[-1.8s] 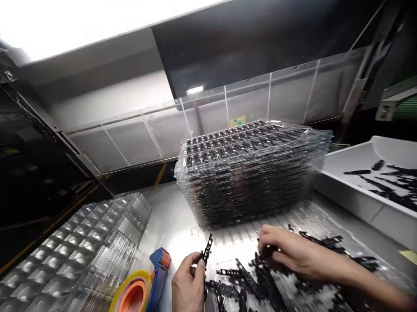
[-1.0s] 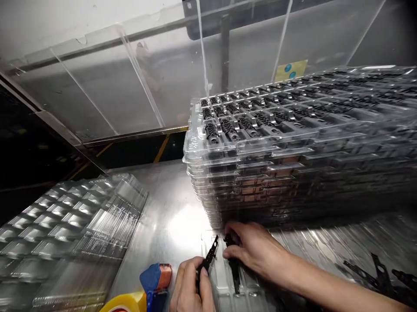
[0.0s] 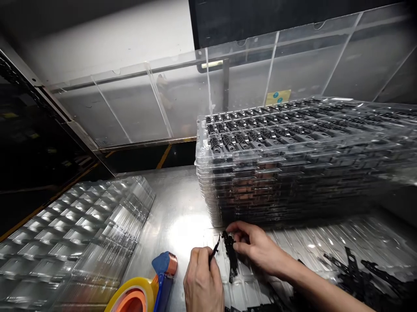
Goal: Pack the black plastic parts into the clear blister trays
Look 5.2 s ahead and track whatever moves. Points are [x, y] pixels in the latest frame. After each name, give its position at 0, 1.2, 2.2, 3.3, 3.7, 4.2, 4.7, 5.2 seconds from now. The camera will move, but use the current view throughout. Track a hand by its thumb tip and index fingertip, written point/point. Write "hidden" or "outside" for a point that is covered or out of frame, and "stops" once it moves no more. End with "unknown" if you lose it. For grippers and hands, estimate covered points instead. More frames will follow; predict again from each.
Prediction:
black perforated plastic strip: [214, 251] [221, 250] [222, 248] [223, 255] stops
black perforated plastic strip: [231, 256] [239, 251] stops
black perforated plastic strip: hidden hidden [251, 242] [257, 249] stops
black perforated plastic strip: hidden hidden hidden [315, 274] [307, 260] [297, 244] [286, 250] [286, 250]
left hand: [208, 257]/[214, 254] [210, 250]/[208, 248] [208, 249]/[214, 247] unknown
right hand: [239, 247]/[228, 236] [228, 242]/[225, 245] [263, 262]/[255, 266] outside unknown

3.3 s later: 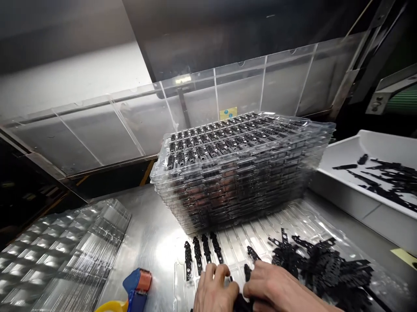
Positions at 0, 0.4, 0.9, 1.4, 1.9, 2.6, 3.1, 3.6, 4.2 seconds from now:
black perforated plastic strip: [254, 256] [248, 245] [241, 234] [237, 241] stops
black perforated plastic strip: hidden hidden hidden hidden [285, 279] [257, 239] [256, 246] hidden hidden
black perforated plastic strip: hidden hidden hidden hidden [327, 257] [282, 231] [268, 235] [272, 238] [272, 238]

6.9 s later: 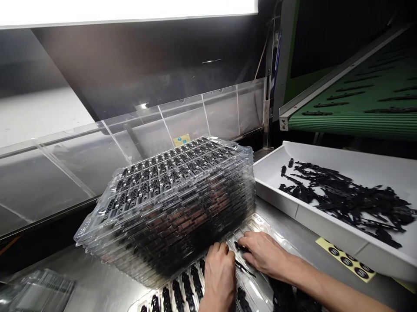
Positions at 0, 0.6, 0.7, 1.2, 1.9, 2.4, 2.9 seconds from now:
left hand: [228, 257]/[232, 263] [230, 256]/[231, 261] [229, 254]/[231, 257] [224, 251]/[229, 258] [226, 261]/[229, 253] [230, 263]/[226, 252] [224, 262]/[224, 251]
right hand: [248, 254]/[243, 253] [245, 249]/[241, 247] [245, 249]/[240, 246] [238, 248]/[237, 249] [245, 261]/[235, 252] [261, 264]/[247, 256] [281, 268]/[284, 281]

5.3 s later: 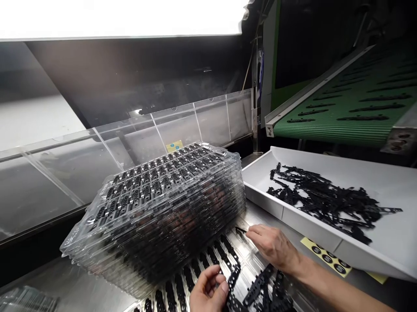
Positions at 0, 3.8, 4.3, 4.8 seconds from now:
black perforated plastic strip: [242, 231] [231, 264] stops
left hand: [228, 280]/[217, 268] outside outside outside
right hand: [255, 232]/[250, 244] outside outside outside

